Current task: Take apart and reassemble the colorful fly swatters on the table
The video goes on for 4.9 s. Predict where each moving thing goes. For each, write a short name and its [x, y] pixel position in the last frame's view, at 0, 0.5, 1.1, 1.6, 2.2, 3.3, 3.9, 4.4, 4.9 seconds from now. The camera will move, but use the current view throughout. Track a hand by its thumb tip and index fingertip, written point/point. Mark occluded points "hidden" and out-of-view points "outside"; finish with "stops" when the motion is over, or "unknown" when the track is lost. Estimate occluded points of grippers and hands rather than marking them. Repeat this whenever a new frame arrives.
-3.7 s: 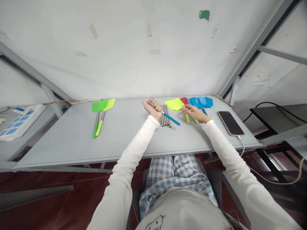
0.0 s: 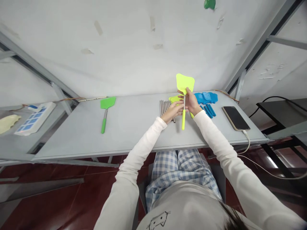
yellow swatter head: [185, 83] [185, 84] [182, 85] [175, 89] [176, 98] stops
yellow handle grip: [183, 119] [177, 124] [178, 133] [178, 131] [175, 133] [180, 108] [174, 111] [208, 99] [193, 106]
telescopic metal rod: [184, 102] [181, 107] [180, 113] [177, 112] [166, 110] [168, 99] [165, 106] hidden hidden
left hand: [185, 104]/[185, 103] [186, 96]/[184, 103] [184, 97]/[184, 102] [179, 99]/[179, 103] [161, 94]/[161, 105] [152, 92]/[160, 94] [158, 93]/[157, 101] unknown
right hand: [188, 84]/[181, 90] [188, 82]/[181, 90] [186, 83]/[182, 92] [181, 83]/[180, 91] [179, 94]/[181, 97] [175, 106]/[179, 111] [174, 112]/[178, 119] [203, 103]/[202, 109] [192, 107]/[194, 106]

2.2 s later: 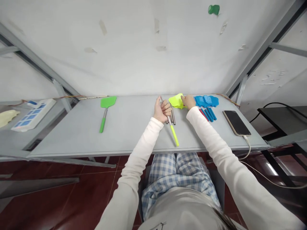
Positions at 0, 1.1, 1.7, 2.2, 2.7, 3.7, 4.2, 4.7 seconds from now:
yellow handle grip: [174, 135] [180, 110] [174, 113] [209, 102] [193, 109] hidden hidden hidden
telescopic metal rod: [166, 112] [169, 100] [165, 108] hidden hidden hidden [143, 110] [143, 110]
green swatter head: [108, 102] [108, 102] [108, 102] [108, 102] [108, 102] [108, 102] [108, 102] [141, 90]
green handle grip: [103, 125] [103, 125] [103, 125] [103, 125] [103, 125] [103, 125] [103, 125] [125, 126]
telescopic metal rod: [105, 113] [105, 113] [105, 113] [105, 113] [105, 113] [105, 113] [105, 113] [134, 104]
bunch of metal rods: [171, 116] [171, 116] [171, 116] [171, 116] [171, 116] [163, 109] [167, 111] [167, 111]
left hand: [161, 95]/[162, 106] [153, 93]/[161, 96] [159, 94]/[157, 102] unknown
right hand: [180, 96]/[182, 99] [176, 108]/[179, 113] [174, 114]/[179, 121] [204, 106]/[203, 112] [192, 110]/[195, 108] [179, 106]/[179, 104] [181, 102]/[180, 100] [173, 107]/[171, 108]

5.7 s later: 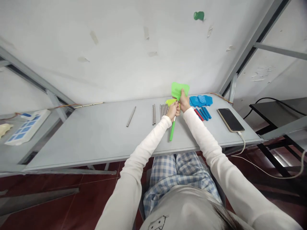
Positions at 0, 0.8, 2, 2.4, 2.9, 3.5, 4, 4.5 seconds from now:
green swatter head: [180, 90] hidden [189, 100] stops
green handle grip: [172, 131] [165, 133] [179, 103] [179, 103] [173, 104] [179, 113] [184, 110] hidden
telescopic metal rod: [176, 113] [156, 108] [161, 98] [162, 100] [157, 97] [129, 96] [158, 111] [169, 119]
left hand: [180, 103]/[178, 107] [150, 91]/[152, 107] [143, 89]/[150, 93] [150, 94]/[160, 96] [157, 92]/[162, 99] [137, 88]/[135, 98] [160, 112]/[159, 116] [170, 120]/[170, 123]

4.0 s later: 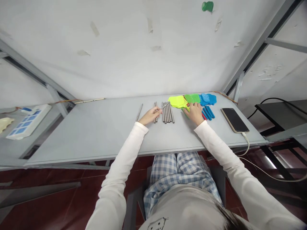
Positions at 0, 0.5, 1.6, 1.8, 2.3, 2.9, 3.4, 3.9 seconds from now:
green handle grip: [187, 109] hidden hidden hidden [184, 114] stops
telescopic metal rod: [160, 109] [172, 117] [144, 110] [145, 113] hidden hidden hidden hidden
bunch of metal rods: [167, 112] [167, 112] [167, 112] [166, 113] [153, 114] [150, 113] [138, 115] [121, 115]
left hand: [162, 110]/[161, 114] [172, 119]/[172, 121] [147, 116]/[145, 108] [142, 112]/[139, 108] [149, 112]/[149, 109] [162, 112]/[148, 105] [145, 115]/[138, 107] [127, 115]/[120, 108]
right hand: [185, 107]/[187, 106] [171, 97]/[166, 106] [172, 111]/[171, 110] [170, 111]/[171, 108] [158, 111]/[158, 106] [176, 107]/[173, 106] [193, 105]/[190, 106] [191, 108]/[187, 108]

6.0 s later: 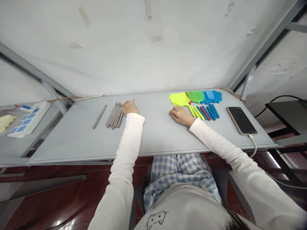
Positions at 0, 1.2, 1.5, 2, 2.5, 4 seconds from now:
green handle grip: hidden [178, 105] [177, 105] [175, 106] [170, 110] [147, 106]
telescopic metal rod: hidden [160, 104] [159, 104] [159, 99] [154, 97] [169, 106]
right hand: [172, 114]/[170, 115] [180, 107]/[180, 106] [180, 106]/[179, 105] [175, 107]/[176, 106] [178, 105]/[178, 104] [196, 94]/[202, 91]

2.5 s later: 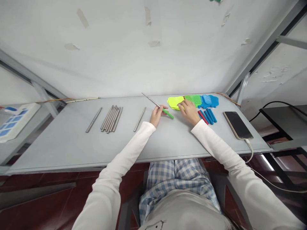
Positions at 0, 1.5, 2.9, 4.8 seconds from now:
green swatter head: [193, 100] [193, 100] [188, 97] [191, 107]
green handle grip: [168, 114] [145, 110] [141, 111] [143, 116]
telescopic metal rod: [152, 101] [167, 109] [166, 105] [169, 112]
left hand: [165, 106]/[166, 109] [164, 110]/[165, 108] [159, 108]/[160, 105] [164, 114]/[165, 112]
right hand: [177, 109]/[176, 108] [194, 98]/[199, 96] [187, 103]/[188, 97] unknown

